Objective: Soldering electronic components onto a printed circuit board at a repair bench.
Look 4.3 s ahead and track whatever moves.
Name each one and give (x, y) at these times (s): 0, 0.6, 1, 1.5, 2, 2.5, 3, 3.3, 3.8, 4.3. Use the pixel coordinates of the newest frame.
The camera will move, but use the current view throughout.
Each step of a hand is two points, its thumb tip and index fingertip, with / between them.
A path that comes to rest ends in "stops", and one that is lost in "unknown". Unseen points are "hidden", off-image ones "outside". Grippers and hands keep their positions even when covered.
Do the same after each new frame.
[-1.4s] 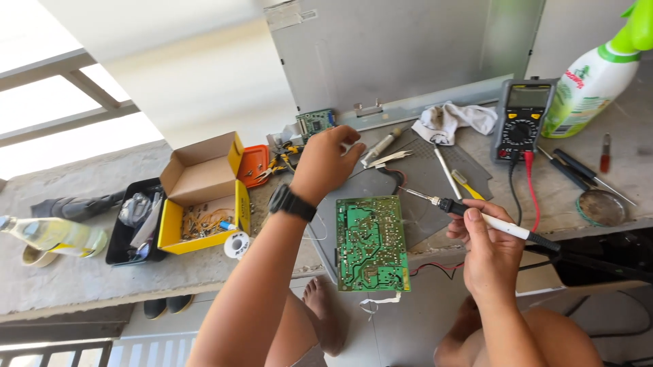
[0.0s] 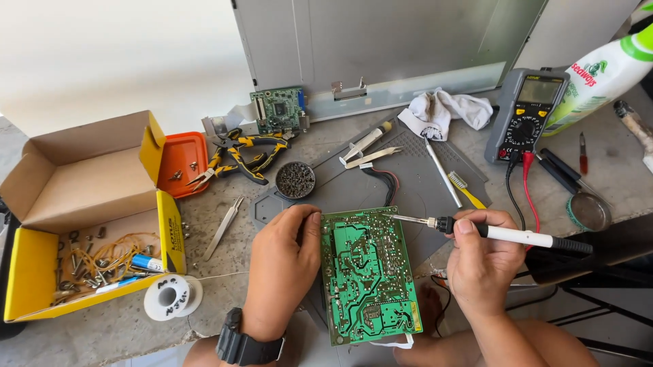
white and black soldering iron: (492, 232) (486, 231) (482, 229) (481, 230) (482, 231) (486, 240) (476, 245) (473, 248) (451, 275) (450, 275)
left hand: (315, 218)/(317, 219) (314, 218)/(319, 222) (314, 218)/(318, 221) (313, 219)/(317, 223) (313, 220)/(316, 226) (310, 224)/(315, 228) (309, 226)/(311, 231) (308, 227)/(311, 234) stops
right hand: (465, 223)/(467, 224) (456, 220)/(459, 222) (454, 219)/(458, 220) (452, 220)/(457, 221) (453, 220)/(456, 220) (456, 227)/(461, 225) (447, 233)/(456, 229) (442, 236)/(453, 231) (421, 262)/(439, 255) (422, 262)/(438, 252)

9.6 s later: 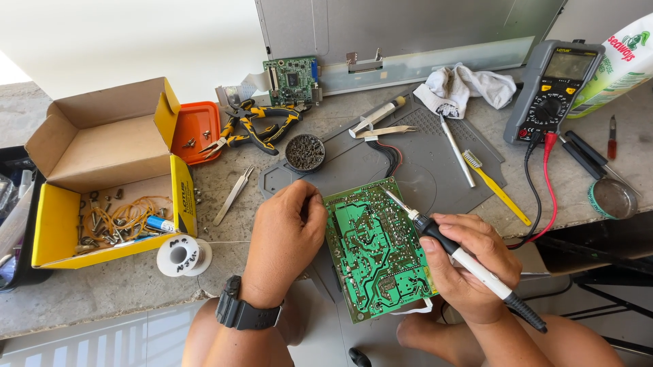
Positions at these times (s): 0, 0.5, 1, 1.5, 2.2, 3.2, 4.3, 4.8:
white and black soldering iron: (457, 255) (454, 253) (451, 254) (473, 242) (466, 244) (514, 196) (511, 196) (516, 209)
left hand: (314, 202)/(314, 207) (313, 202)/(315, 207) (313, 201)/(314, 208) (313, 201)/(315, 208) (313, 202)/(314, 209) (329, 184)/(337, 183) (330, 184)/(338, 183) (332, 191)/(338, 193)
right hand: (428, 239)/(445, 231) (426, 239)/(439, 231) (422, 240)/(437, 231) (443, 227)/(455, 218) (438, 230)/(450, 222) (493, 181)/(490, 187) (491, 182)/(489, 188) (500, 195)/(497, 199)

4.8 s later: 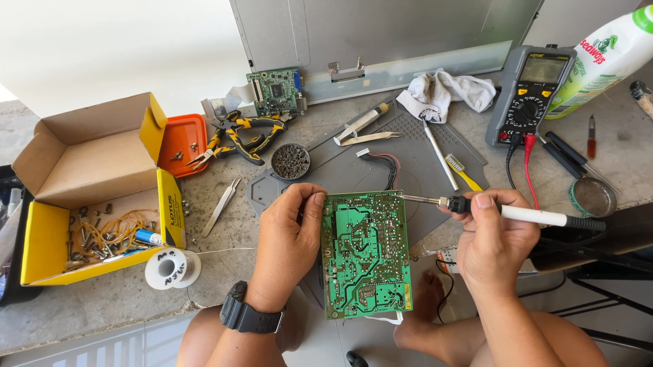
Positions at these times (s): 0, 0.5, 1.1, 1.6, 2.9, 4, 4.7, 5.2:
right hand: (481, 196)/(479, 201) (472, 198)/(470, 202) (469, 198)/(468, 202) (469, 197)/(467, 202) (467, 201)/(465, 206) (461, 197)/(461, 202) stops

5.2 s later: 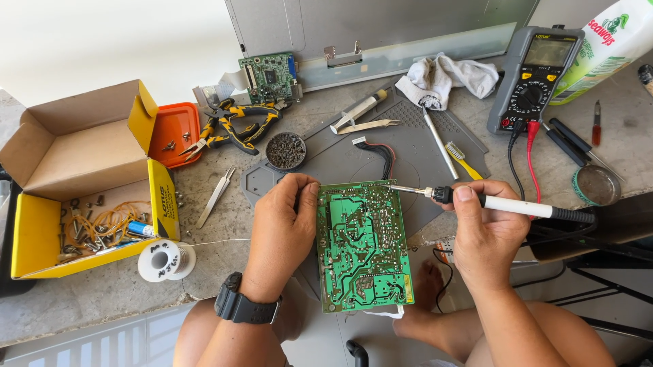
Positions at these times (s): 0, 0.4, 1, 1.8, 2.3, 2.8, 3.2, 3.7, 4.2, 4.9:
white and black soldering iron: (486, 202) (485, 201) (485, 201) (494, 181) (491, 183) (491, 183) (490, 184) (491, 185) (498, 198) (491, 196)
right hand: (461, 186)/(461, 192) (461, 186)/(461, 190) (463, 186)/(463, 191) (475, 168)/(472, 175) (470, 170)/(468, 176) (470, 171)/(470, 177) (469, 172)/(468, 177) (470, 171)/(468, 176) (478, 182)/(477, 188) (470, 182)/(468, 189)

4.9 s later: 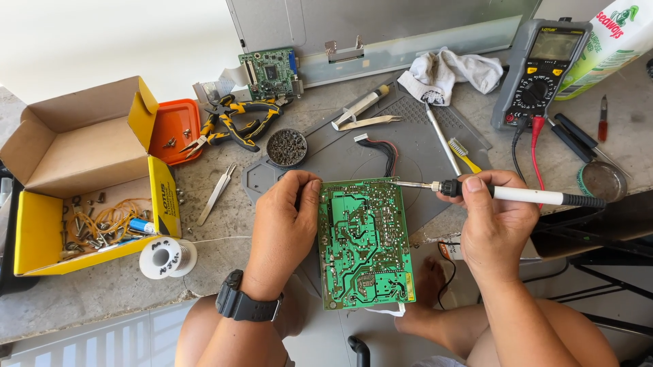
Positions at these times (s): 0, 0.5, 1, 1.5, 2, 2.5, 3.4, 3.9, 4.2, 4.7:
white and black soldering iron: (495, 193) (493, 192) (494, 191) (493, 191) (508, 180) (499, 177) (495, 178) stops
right hand: (473, 179)/(471, 185) (471, 178)/(469, 185) (472, 178)/(470, 185) (471, 177)/(469, 184) (496, 166)/(496, 174) (480, 164)/(479, 172) (475, 166)/(473, 172) stops

